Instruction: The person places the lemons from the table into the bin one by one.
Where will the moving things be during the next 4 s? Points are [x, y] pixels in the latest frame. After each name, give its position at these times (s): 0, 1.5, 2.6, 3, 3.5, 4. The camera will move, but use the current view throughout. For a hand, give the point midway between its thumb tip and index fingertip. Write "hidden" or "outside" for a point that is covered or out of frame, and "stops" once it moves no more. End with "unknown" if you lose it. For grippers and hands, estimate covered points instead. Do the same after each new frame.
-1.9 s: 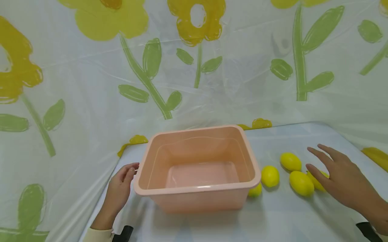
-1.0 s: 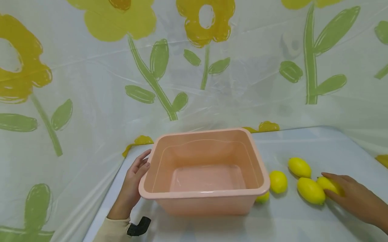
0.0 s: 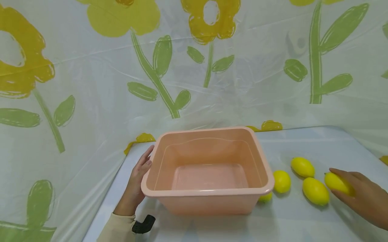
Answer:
yellow lemon: [338, 184] [306, 172] [282, 149] [266, 138] [247, 131] [229, 130]
right hand: [331, 180] [297, 173] [273, 153] [255, 144] [237, 135] [220, 135]

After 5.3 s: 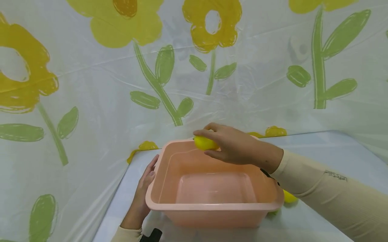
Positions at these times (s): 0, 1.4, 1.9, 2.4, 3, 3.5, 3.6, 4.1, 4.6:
yellow lemon: [206, 142] [184, 161] [181, 171] [181, 179] [182, 186] [185, 186] [185, 185] [190, 183] [190, 183]
right hand: [198, 145] [178, 164] [176, 175] [175, 185] [179, 188] [180, 185] [181, 184] [179, 167] [197, 152]

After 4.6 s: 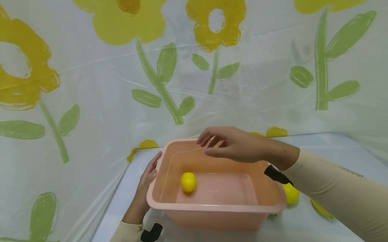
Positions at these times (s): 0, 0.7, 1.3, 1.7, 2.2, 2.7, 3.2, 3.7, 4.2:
yellow lemon: [322, 208] [322, 208] [322, 208] [322, 208] [322, 208] [322, 208] [322, 208] [322, 208] [330, 201]
right hand: [200, 151] [262, 154] [299, 164] [314, 175] [322, 181] [325, 181] [322, 187] [319, 195] [320, 199]

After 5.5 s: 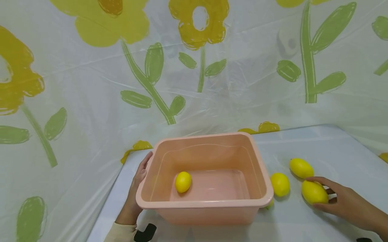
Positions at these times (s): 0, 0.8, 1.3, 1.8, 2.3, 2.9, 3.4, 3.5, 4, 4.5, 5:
yellow lemon: [315, 193] [313, 189] [311, 186] [306, 182] [299, 177] [293, 172] [287, 163] [284, 161] [268, 156] [252, 151] [234, 145]
right hand: [310, 193] [310, 190] [306, 187] [300, 184] [293, 180] [288, 178] [284, 169] [281, 168] [267, 164] [251, 160] [231, 153]

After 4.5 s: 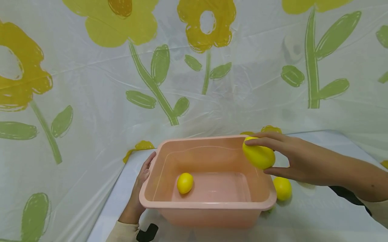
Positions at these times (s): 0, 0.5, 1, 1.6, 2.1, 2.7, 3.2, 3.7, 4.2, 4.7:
yellow lemon: [259, 153] [241, 147] [227, 146] [215, 143] [205, 140] [193, 143] [188, 150] [185, 157] [186, 164] [190, 170]
right hand: [256, 162] [237, 154] [224, 152] [210, 149] [201, 147] [188, 149] [183, 156] [180, 162] [182, 169] [188, 174]

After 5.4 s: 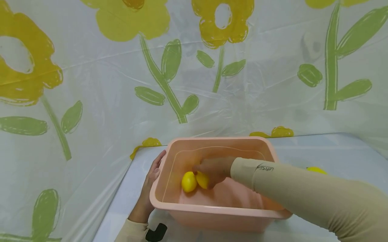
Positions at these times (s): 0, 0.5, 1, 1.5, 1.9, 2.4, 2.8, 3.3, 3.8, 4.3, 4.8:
yellow lemon: [204, 179] [203, 182] [204, 183] [207, 185] [211, 185] stops
right hand: [200, 183] [201, 186] [199, 186] [201, 185] [200, 178] [204, 167] [215, 158] [240, 156] [282, 161] [300, 168] [306, 158]

